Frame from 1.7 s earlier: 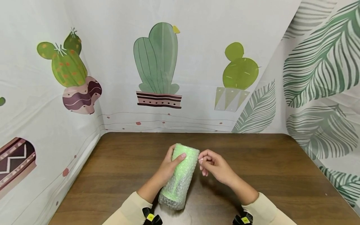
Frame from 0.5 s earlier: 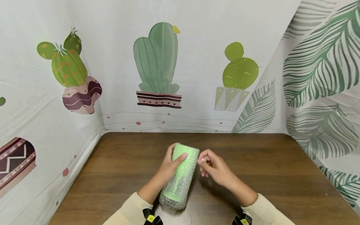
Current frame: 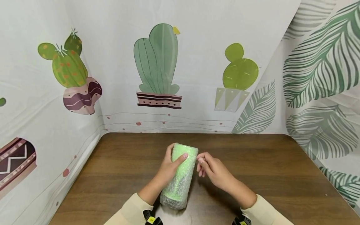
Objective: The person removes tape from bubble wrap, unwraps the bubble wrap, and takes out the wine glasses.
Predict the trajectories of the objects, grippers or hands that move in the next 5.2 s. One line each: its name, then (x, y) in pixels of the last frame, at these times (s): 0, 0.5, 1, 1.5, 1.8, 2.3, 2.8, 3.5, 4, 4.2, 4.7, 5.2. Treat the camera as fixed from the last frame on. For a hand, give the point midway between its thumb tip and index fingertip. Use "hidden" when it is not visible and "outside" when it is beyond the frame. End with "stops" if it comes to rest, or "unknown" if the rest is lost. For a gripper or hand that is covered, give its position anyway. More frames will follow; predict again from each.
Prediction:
right hand: (198, 162) (198, 161) (199, 160) (199, 162) (199, 164) (201, 163) (204, 159) stops

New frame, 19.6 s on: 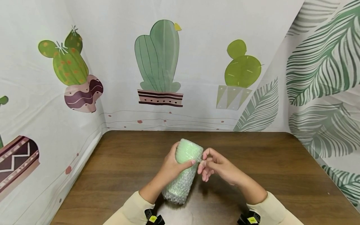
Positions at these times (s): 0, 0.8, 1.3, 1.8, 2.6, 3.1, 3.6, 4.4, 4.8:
bubble-wrapped green wine glass: (182, 171) (181, 170) (183, 172) (184, 172) (181, 171) (179, 170) (185, 172) (191, 179) (193, 180)
clear tape strip: (201, 162) (198, 159) (199, 162) (200, 162) (201, 163) (201, 160) (200, 161) (197, 162) (192, 162)
right hand: (205, 163) (201, 162) (201, 164) (200, 163) (202, 163) (203, 162) (202, 164) (198, 164) (192, 164)

